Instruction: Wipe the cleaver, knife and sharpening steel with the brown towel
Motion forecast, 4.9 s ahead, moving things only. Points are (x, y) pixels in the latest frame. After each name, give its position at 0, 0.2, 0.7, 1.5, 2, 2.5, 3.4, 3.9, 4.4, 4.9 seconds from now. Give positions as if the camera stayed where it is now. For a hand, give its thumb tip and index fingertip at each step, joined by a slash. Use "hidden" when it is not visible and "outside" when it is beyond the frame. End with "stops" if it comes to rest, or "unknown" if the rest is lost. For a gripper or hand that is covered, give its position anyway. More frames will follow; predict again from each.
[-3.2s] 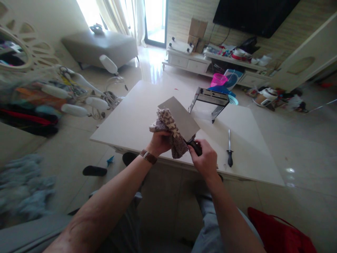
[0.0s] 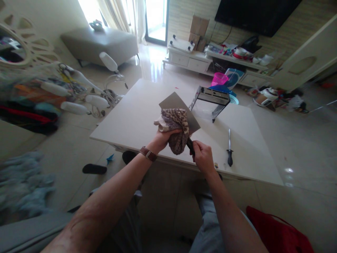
brown patterned towel: (175, 128) (167, 122) (151, 113) (172, 124) (179, 130) (161, 118) (156, 115) (181, 132) (174, 127) (180, 134)
cleaver with black handle: (186, 116) (183, 122) (179, 125) (186, 119) (182, 110) (181, 123) (186, 119) (182, 113) stops
left hand: (182, 130)/(176, 123) (174, 123)/(169, 117) (157, 112)/(155, 109) (178, 127)/(174, 121) (186, 133)/(178, 123) (167, 118)/(164, 114) (161, 113)/(161, 111) (186, 135)/(183, 128) (182, 129)/(176, 123) (187, 135)/(182, 128)
right hand: (193, 142)/(192, 154) (190, 144)/(190, 154) (185, 148)/(187, 153) (188, 145)/(189, 151) (191, 142)/(190, 150) (187, 145)/(187, 152) (193, 143)/(192, 152) (193, 143)/(191, 151) (191, 141)/(190, 153) (195, 142)/(194, 154)

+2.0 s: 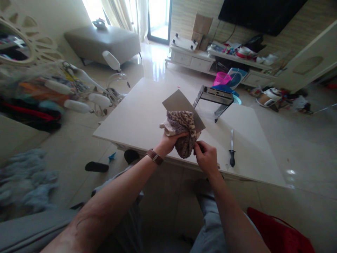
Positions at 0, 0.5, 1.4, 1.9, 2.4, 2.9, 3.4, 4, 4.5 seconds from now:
brown patterned towel: (182, 130) (164, 118) (159, 115) (183, 132) (177, 127) (182, 134) (175, 126) (181, 131) (157, 114)
cleaver with black handle: (185, 110) (184, 123) (189, 119) (185, 113) (186, 114) (184, 114) (188, 118) (187, 112) (183, 120)
left hand: (188, 133)/(181, 123) (170, 118)/(167, 114) (164, 113)/(164, 111) (189, 135)/(185, 128) (185, 129)/(178, 123) (190, 135)/(185, 128) (183, 129)/(177, 122) (187, 134)/(181, 125) (165, 114)/(162, 110)
right hand: (193, 143)/(192, 150) (190, 146)/(190, 152) (196, 143)/(195, 152) (195, 143)/(193, 151) (194, 142)/(192, 153) (198, 142)/(197, 154) (197, 139)/(194, 153) (200, 137)/(196, 151) (196, 140)/(195, 154)

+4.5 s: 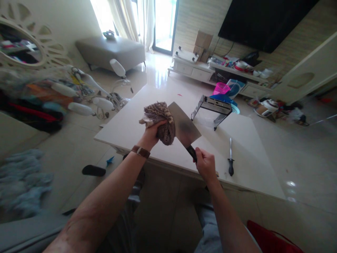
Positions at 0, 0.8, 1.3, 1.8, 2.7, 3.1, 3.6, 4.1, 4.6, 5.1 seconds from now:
brown patterned towel: (160, 121) (161, 121) (169, 127) (173, 131) (181, 139) (180, 139) (164, 124) (153, 119) (155, 119) (169, 127)
cleaver with black handle: (184, 128) (187, 126) (185, 131) (180, 135) (182, 119) (181, 119) (183, 131) (181, 134) (183, 135) (186, 134)
left hand: (168, 121)/(164, 117) (164, 120)/(164, 117) (175, 126)/(173, 122) unknown
right hand: (196, 148)/(195, 161) (195, 147)/(193, 158) (189, 152)/(189, 158) (187, 156)/(188, 161) (194, 150)/(191, 161) (193, 150)/(191, 161) (190, 153)/(189, 160) (190, 156)/(189, 161) (191, 155)/(191, 163) (193, 152)/(192, 164)

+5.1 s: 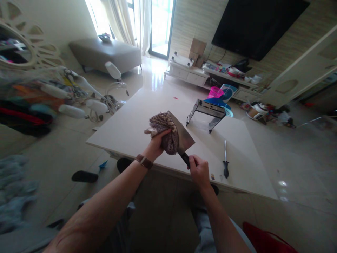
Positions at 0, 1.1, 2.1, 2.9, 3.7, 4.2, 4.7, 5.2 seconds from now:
brown patterned towel: (165, 131) (166, 132) (154, 124) (144, 120) (158, 122) (172, 133) (179, 142) (185, 149)
cleaver with black handle: (182, 137) (183, 133) (176, 135) (176, 137) (186, 130) (203, 129) (213, 131) (216, 136)
left hand: (172, 129)/(171, 127) (174, 131)/(172, 129) (161, 122)/(157, 118) (151, 116)/(149, 114) (138, 112)/(154, 109) (157, 120)/(170, 122) (174, 138)/(178, 136) (183, 145)/(185, 144)
right hand: (189, 156)/(188, 167) (189, 152)/(187, 163) (185, 156)/(184, 163) (185, 158)/(184, 164) (189, 156)/(191, 158) (201, 152)/(201, 157) (212, 152)/(210, 156) (215, 155)/(213, 159)

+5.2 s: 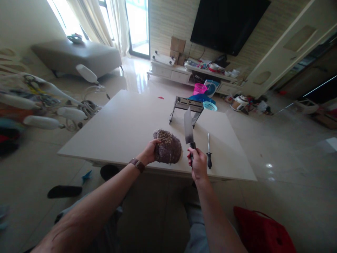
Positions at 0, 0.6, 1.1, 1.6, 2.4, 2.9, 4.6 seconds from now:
cleaver with black handle: (189, 129) (187, 130) (194, 119) (194, 87) (189, 89) (181, 101) (179, 107)
sharpening steel with black handle: (209, 151) (209, 151) (209, 151) (209, 151) (209, 151) (209, 151) (227, 127)
left hand: (162, 142)/(164, 142) (173, 152)/(175, 151) (175, 165)/(178, 164) (166, 158)/(168, 158) (166, 152)/(168, 153) (164, 151)/(166, 152) (165, 155)/(166, 155)
right hand: (190, 148)/(189, 152) (188, 148)/(192, 151) (195, 136)/(198, 139) (216, 93)/(218, 91) (206, 80)/(206, 78) (192, 87)/(192, 87) (233, 130)/(235, 132)

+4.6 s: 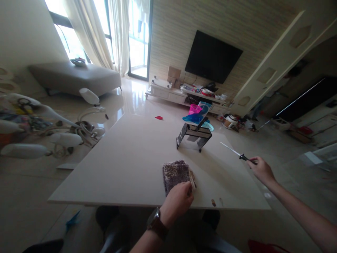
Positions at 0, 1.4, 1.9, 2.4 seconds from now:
sharpening steel with black handle: (240, 155) (218, 113) (200, 125) (194, 132)
left hand: (190, 196)/(192, 195) (190, 194)/(192, 194) (189, 194)/(191, 193) (190, 188)/(189, 193)
right hand: (248, 160)/(250, 161) (221, 108)/(228, 104) (202, 121)/(209, 116) (205, 147)/(205, 154)

